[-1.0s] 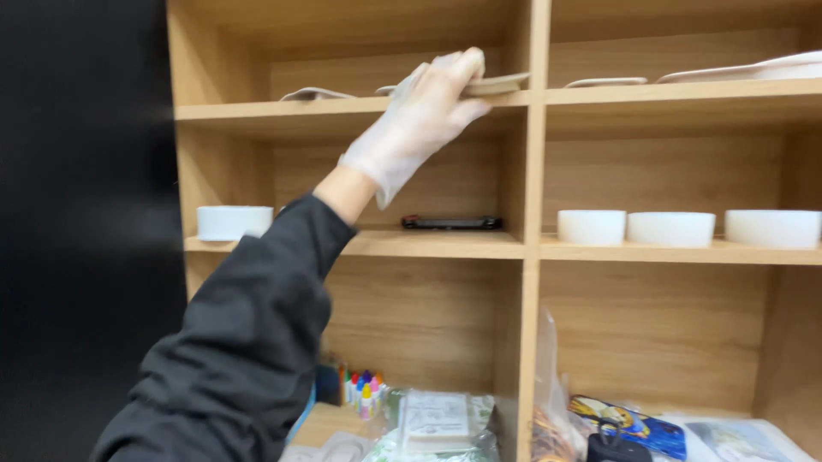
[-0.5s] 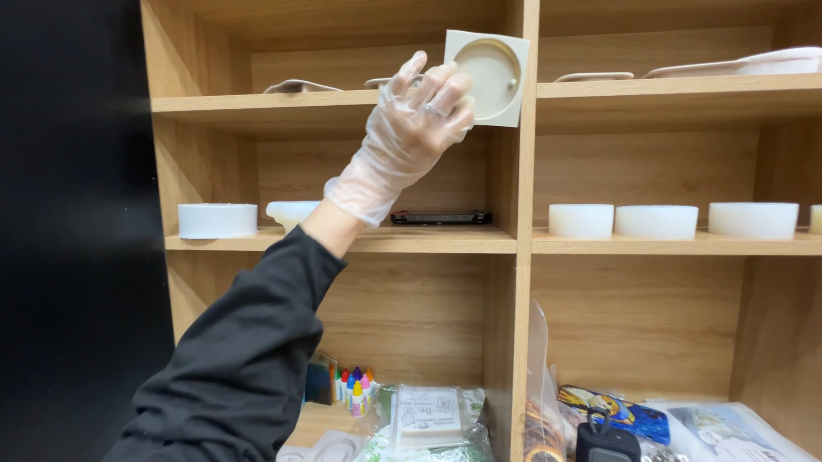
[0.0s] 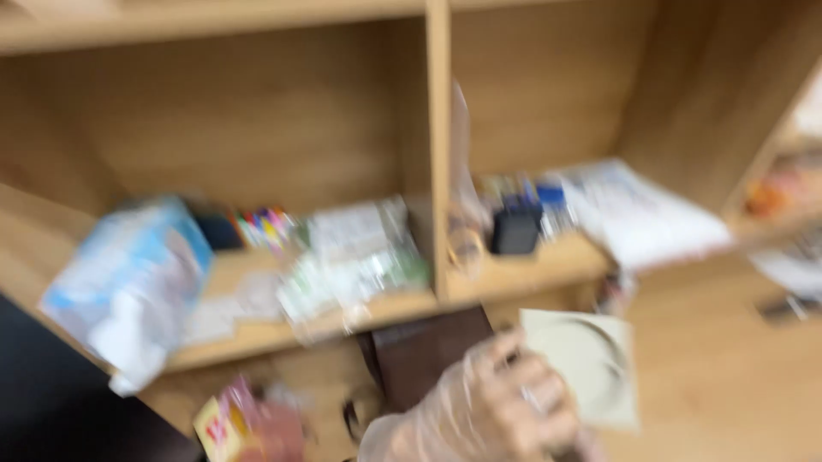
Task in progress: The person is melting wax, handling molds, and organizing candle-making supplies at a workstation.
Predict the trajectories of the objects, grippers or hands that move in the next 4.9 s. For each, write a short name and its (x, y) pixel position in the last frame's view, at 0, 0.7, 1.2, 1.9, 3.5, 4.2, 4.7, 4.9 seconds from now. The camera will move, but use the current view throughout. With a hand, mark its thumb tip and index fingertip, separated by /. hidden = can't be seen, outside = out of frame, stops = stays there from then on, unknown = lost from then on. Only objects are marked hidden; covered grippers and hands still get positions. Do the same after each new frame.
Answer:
square beige mold with round cavity: (581, 366) outside outside outside outside stops
left hand: (554, 417)/(547, 413) outside outside outside outside outside outside outside

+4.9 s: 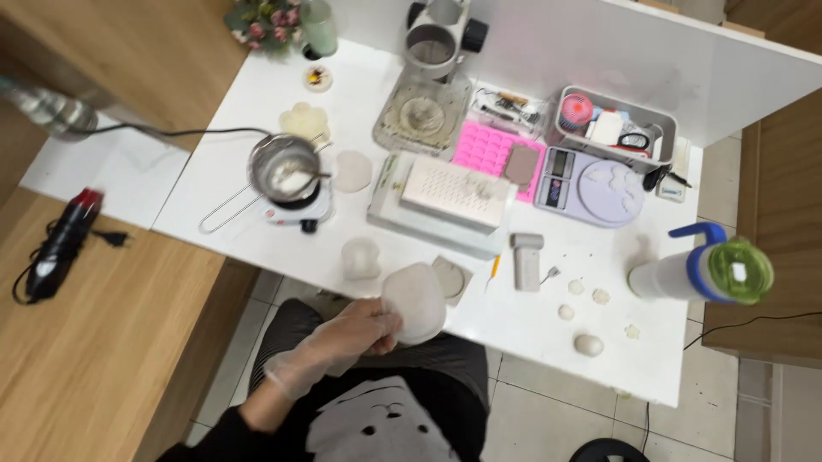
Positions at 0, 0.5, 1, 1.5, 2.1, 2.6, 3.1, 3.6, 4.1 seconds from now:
square beige mold with round cavity: (450, 280) (450, 280) (468, 260) (468, 251) (446, 284) stops
translucent rounded-square silicone mold: (414, 303) (424, 300) (414, 282) stops
gold stirring spoon: (312, 176) (312, 176) (312, 176) (312, 176) (312, 176) (305, 194) (304, 188) (313, 195) (302, 199)
left hand: (396, 320)/(395, 332) (395, 328)/(401, 341) (335, 241)/(334, 234) (259, 188)/(231, 174) (201, 342)/(201, 355) (228, 331)/(196, 325) (229, 328)/(198, 326) stops
right hand: (545, 416)/(540, 419) (528, 337)/(523, 348) (452, 267)/(454, 268) (448, 251)/(451, 251) (329, 217)/(351, 221) (324, 189)/(337, 196) (321, 177)/(330, 179) (335, 182)/(341, 190) (319, 196)/(326, 201)

